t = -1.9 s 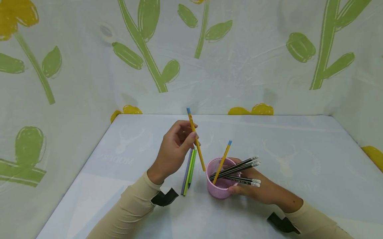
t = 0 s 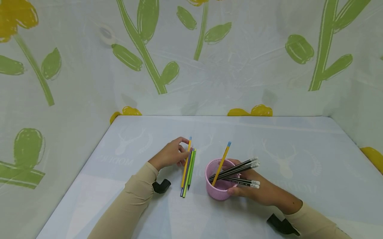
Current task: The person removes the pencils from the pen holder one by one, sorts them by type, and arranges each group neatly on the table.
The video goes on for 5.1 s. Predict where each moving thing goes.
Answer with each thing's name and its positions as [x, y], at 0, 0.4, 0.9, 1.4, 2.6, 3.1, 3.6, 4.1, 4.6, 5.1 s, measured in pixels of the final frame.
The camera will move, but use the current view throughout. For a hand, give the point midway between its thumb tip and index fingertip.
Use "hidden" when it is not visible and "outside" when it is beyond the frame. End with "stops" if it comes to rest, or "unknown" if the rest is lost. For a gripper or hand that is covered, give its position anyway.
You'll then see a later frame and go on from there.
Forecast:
left hand: [189, 149] [188, 152] [188, 155] [189, 156] [199, 145] [213, 153] [220, 153] [224, 155] [224, 158] [224, 161]

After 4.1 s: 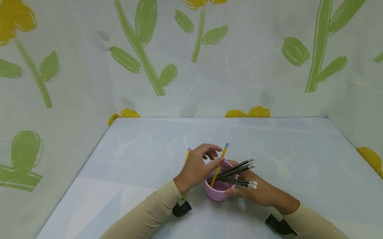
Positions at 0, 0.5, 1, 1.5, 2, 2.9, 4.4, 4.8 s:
yellow pencil with blue cap: [220, 165] [219, 165] [219, 165] [218, 164] [217, 161] [212, 157] [189, 150] [187, 158]
left hand: [222, 156] [222, 159] [222, 162] [221, 161] [220, 158] [214, 149] [191, 136] [189, 143]

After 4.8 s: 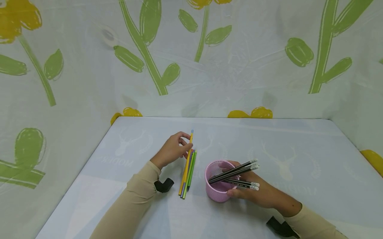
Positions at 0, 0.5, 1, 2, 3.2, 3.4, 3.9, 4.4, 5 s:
yellow pencil with blue cap: [189, 157] [186, 164] [183, 167] [182, 170] [181, 161] stops
left hand: [191, 143] [189, 150] [187, 154] [187, 157] [206, 147] [217, 153] [233, 163] [237, 167] [238, 169]

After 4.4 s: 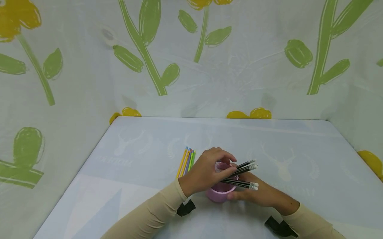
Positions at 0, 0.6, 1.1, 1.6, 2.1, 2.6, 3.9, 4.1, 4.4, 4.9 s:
pink pen holder: [220, 184] [220, 183] [220, 184] [220, 183] [219, 182] [219, 176] [217, 172] stops
left hand: [235, 167] [236, 169] [236, 171] [235, 169] [225, 166] [223, 169] [221, 166] stops
right hand: [224, 180] [223, 180] [224, 180] [223, 180] [224, 178] [224, 173] [237, 165] [238, 163] [237, 163] [243, 160]

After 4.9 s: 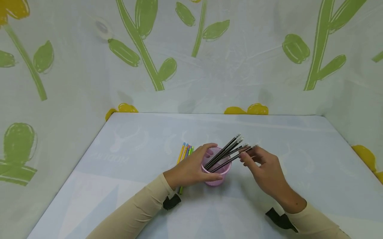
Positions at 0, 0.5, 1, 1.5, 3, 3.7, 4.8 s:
black striped pencil with white eraser: [233, 159] [246, 152] [281, 146] [281, 152] [251, 167] [250, 171] [251, 175]
right hand: [241, 156] [255, 146] [292, 138] [284, 132] [247, 150] [245, 156] [242, 164]

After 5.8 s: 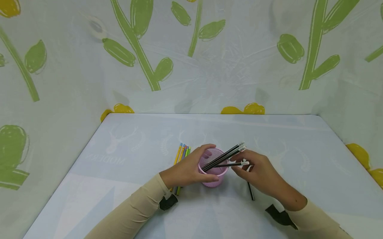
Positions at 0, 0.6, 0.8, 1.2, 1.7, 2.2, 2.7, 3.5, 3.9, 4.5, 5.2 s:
black striped pencil with white eraser: [229, 165] [230, 165] [230, 165] [229, 165] [231, 161] [243, 155] [261, 152] [270, 149] [262, 149] [253, 158] [249, 169]
right hand: [231, 166] [227, 168] [228, 169] [230, 168] [234, 162] [243, 155] [261, 150] [268, 135] [258, 135] [249, 143] [244, 155]

